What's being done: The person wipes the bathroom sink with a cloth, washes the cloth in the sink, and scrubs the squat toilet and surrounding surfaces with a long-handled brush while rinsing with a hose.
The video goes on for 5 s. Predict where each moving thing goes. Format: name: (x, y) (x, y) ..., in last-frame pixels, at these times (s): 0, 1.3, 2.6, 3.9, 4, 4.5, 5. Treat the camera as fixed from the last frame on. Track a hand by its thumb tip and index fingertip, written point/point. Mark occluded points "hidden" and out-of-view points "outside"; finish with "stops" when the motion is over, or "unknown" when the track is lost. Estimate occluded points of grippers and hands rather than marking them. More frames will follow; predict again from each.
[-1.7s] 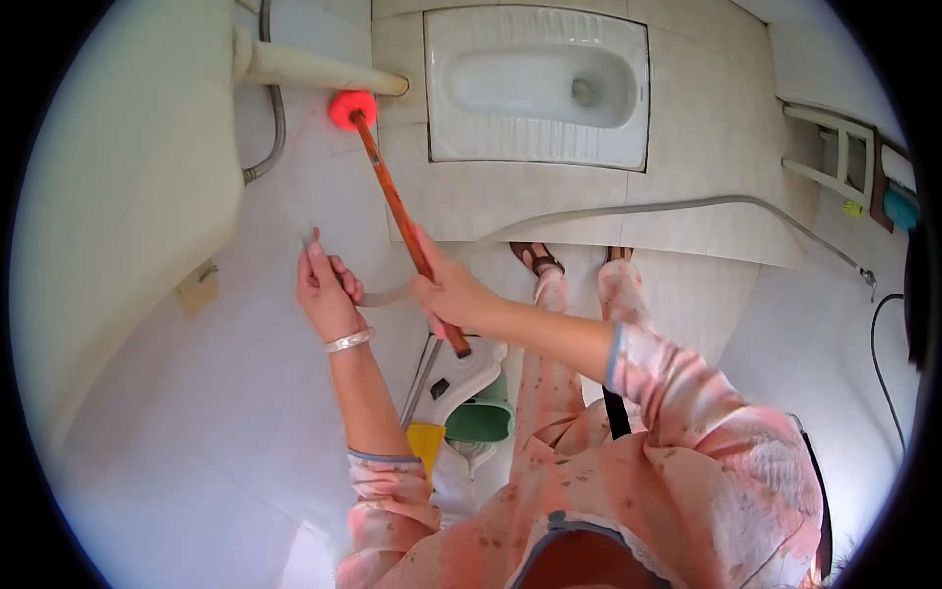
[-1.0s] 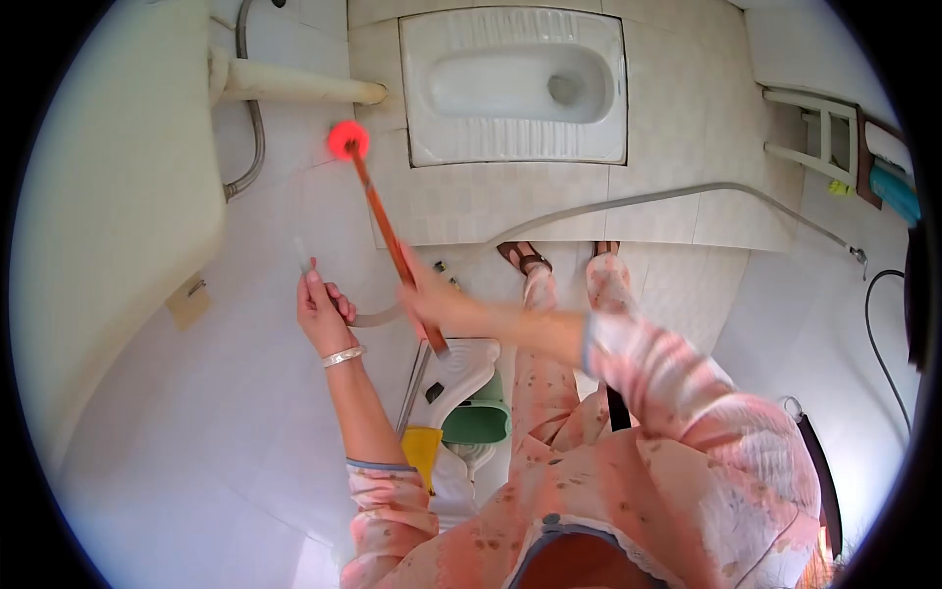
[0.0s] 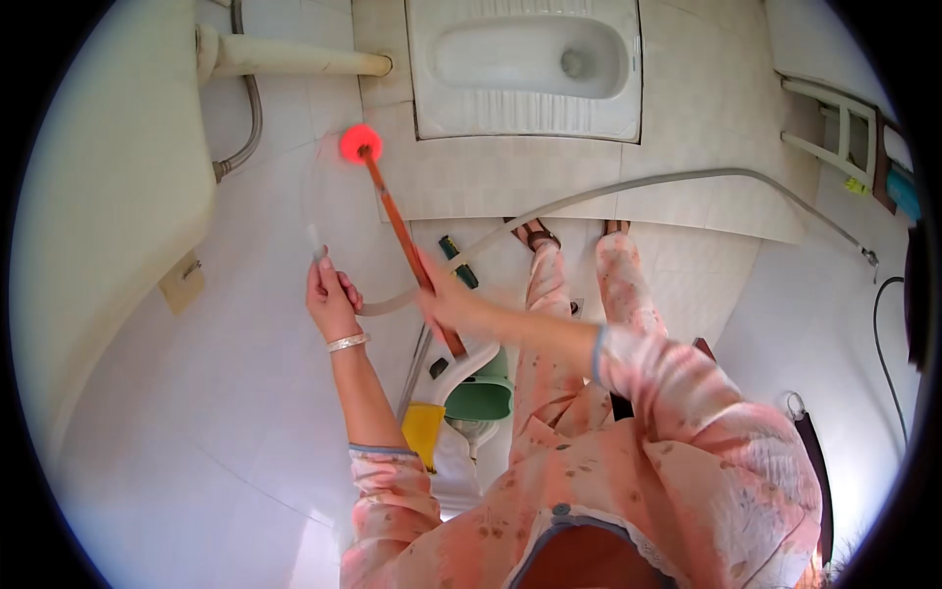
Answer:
long-handled brush with red head: (400, 231) (419, 200) (397, 276) (403, 231) (422, 267) (547, 179) (621, 147)
long grey water hose: (601, 191) (572, 206) (512, 286) (536, 254) (543, 248) (626, 240) (655, 230)
left hand: (325, 259)/(332, 248) (347, 296)/(351, 286) (312, 331)/(308, 311) (298, 297)/(311, 296) (307, 287)/(313, 280) (376, 222)/(370, 215) (419, 163)/(411, 160)
right hand: (417, 294)/(412, 249) (434, 245)/(437, 209) (434, 337)/(423, 285) (429, 289)/(426, 242) (446, 302)/(440, 261) (589, 236)/(583, 203) (649, 190)/(646, 166)

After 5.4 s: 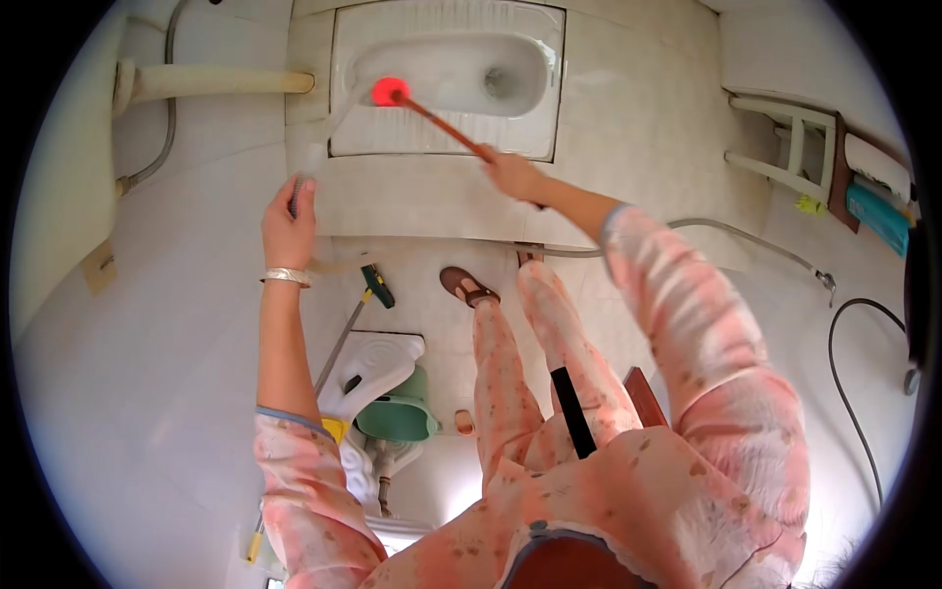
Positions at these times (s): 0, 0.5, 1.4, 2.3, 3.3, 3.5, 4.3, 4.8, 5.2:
long-handled brush with red head: (453, 134) (574, 139) (567, 122) (429, 72) (547, 119) (532, 115) (446, 112) (697, 246) (667, 216)
long grey water hose: (562, 252) (548, 266) (499, 263) (489, 270) (513, 259) (510, 262) (537, 243) (606, 262) (660, 283)
left hand: (310, 182)/(303, 180) (306, 185)/(297, 180) (286, 192)/(282, 187) (282, 181)/(281, 179) (269, 191)/(264, 186) (277, 191)/(275, 191) (256, 156)/(261, 165) (295, 119)/(297, 129) (559, 22)/(518, 6)
right hand: (499, 166)/(493, 146) (609, 159)/(600, 160) (602, 151)/(586, 134) (516, 80)/(466, 66) (595, 154)/(573, 126) (576, 139)/(558, 115) (496, 150)/(485, 124) (672, 293)/(686, 275) (656, 288)/(668, 269)

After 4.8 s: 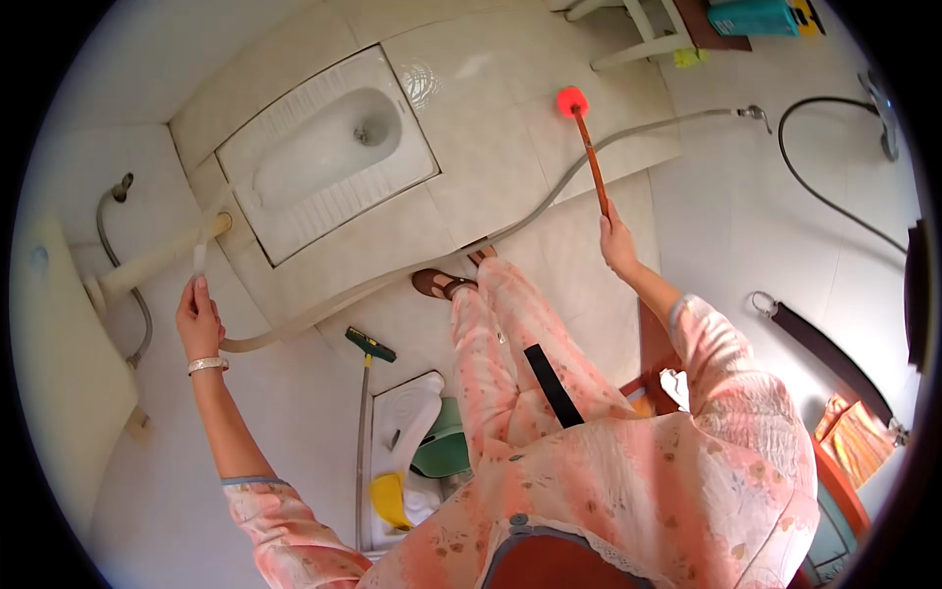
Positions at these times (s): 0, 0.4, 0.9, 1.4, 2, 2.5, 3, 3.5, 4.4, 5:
long-handled brush with red head: (593, 166) (543, 159) (687, 117) (681, 153) (656, 163) (651, 169) (469, 264) (467, 314) (507, 264) (475, 270)
long grey water hose: (493, 237) (549, 227) (652, 175) (656, 162) (577, 174) (515, 205) (460, 275) (464, 307) (462, 377) (452, 385)
left hand: (202, 276)/(210, 278) (283, 116)/(267, 118) outside outside (347, 92)/(311, 105) (255, 355)/(259, 359) (295, 467)/(303, 462) (325, 483)/(329, 476) (364, 442)/(370, 435) (372, 445)/(370, 436)
right hand: (595, 222)/(599, 198) (573, 228)/(576, 204) (688, 146)/(690, 137) (678, 195)/(677, 186) (658, 213)/(659, 202) (653, 215)/(652, 203) (555, 291)/(541, 273) (541, 311)/(527, 300) (562, 268)/(543, 258) (518, 270)/(503, 264)

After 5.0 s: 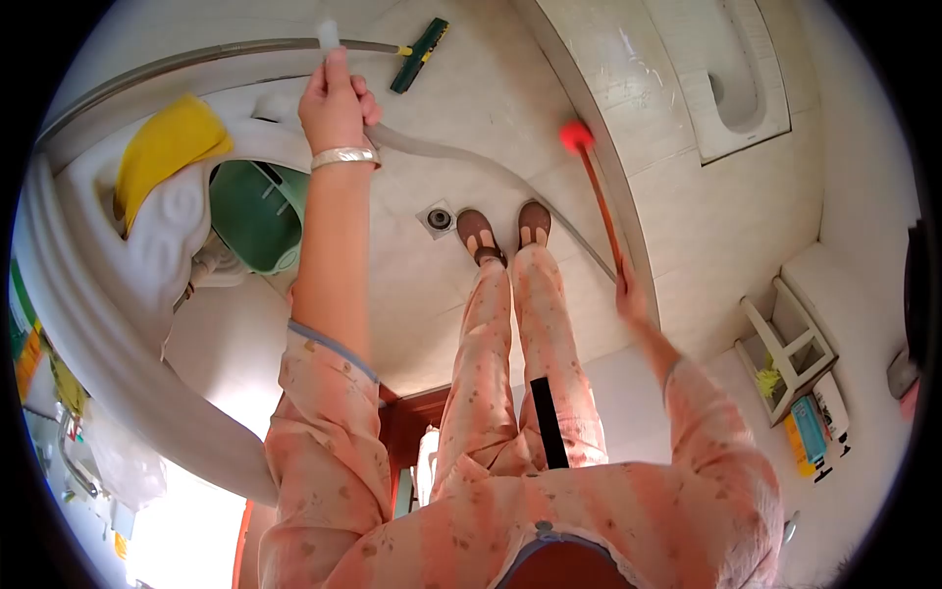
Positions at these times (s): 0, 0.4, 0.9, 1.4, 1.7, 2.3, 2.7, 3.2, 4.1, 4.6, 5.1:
long-handled brush with red head: (602, 206) (569, 119) (661, 340) (745, 401) (737, 394) (743, 382) (711, 408) (685, 341) (690, 391) (760, 377) (809, 363)
long grey water hose: (567, 224) (578, 237) (630, 285) (678, 353) (680, 357) (665, 348) (651, 342) (649, 328) (715, 375) (795, 352) (843, 333)
left hand: (343, 53)/(354, 49) (414, 62)/(420, 60) (539, 151)/(530, 133) (659, 245)/(633, 208) (688, 274)/(660, 237) unknown
right hand: (617, 262)/(620, 242) (595, 192)/(598, 176) (667, 419)/(670, 422) (723, 455)/(734, 448) (725, 442)/(730, 435) (730, 433)/(730, 427) (687, 436)/(683, 432) (653, 375)/(667, 364) (663, 452)/(674, 438) unknown

